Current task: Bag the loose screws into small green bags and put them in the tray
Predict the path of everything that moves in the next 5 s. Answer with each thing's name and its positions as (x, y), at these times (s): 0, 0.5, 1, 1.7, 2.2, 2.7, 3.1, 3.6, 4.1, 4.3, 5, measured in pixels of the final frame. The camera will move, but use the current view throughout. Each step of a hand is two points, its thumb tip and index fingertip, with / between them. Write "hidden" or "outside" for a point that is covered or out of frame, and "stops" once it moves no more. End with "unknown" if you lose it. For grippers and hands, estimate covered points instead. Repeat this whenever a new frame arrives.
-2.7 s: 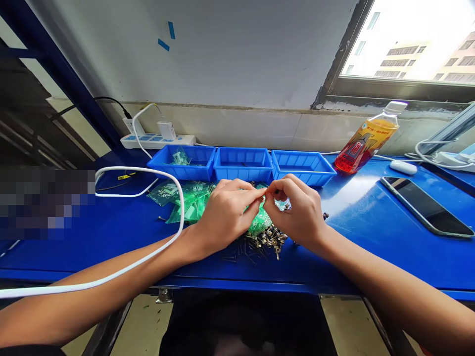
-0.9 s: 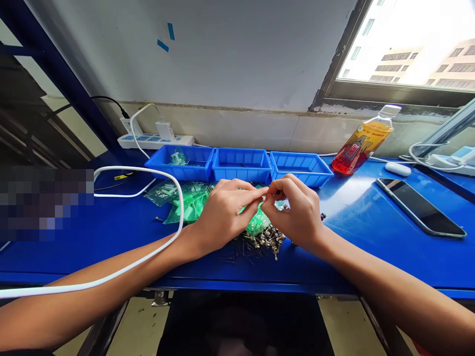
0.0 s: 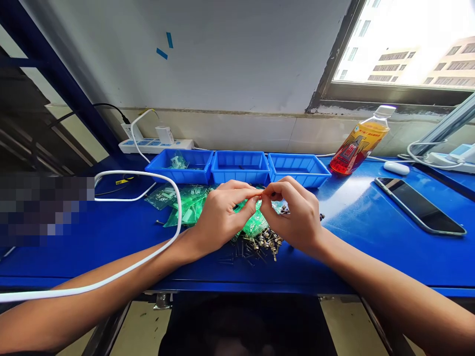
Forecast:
left hand: (258, 198)/(265, 195) (258, 202)/(273, 193) (259, 202)/(274, 184) (258, 202)/(274, 185) (258, 204)/(276, 185) (258, 205)/(275, 188) (256, 205)/(274, 187) (256, 196)/(264, 186) (253, 193)/(257, 191) (253, 193)/(254, 193) (250, 197)/(256, 205)

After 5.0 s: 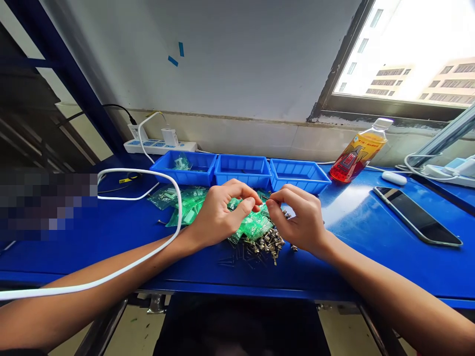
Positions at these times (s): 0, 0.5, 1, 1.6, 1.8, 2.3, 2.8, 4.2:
small black screw: (264, 203) (260, 203) (256, 133) hidden hidden hidden hidden (246, 190)
left hand: (253, 200)/(258, 209) (254, 205)/(254, 219) (266, 224)/(261, 223) (255, 212)/(258, 208) (254, 210)/(255, 209) (253, 207)/(253, 208) (251, 207)/(253, 209) (245, 195)/(248, 185)
right hand: (270, 201)/(270, 213) (265, 198)/(263, 206) (262, 137)/(263, 145) (272, 184)/(271, 192) (275, 193)/(272, 199) (282, 198)/(271, 199) (279, 195)/(278, 201) (250, 192)/(239, 193)

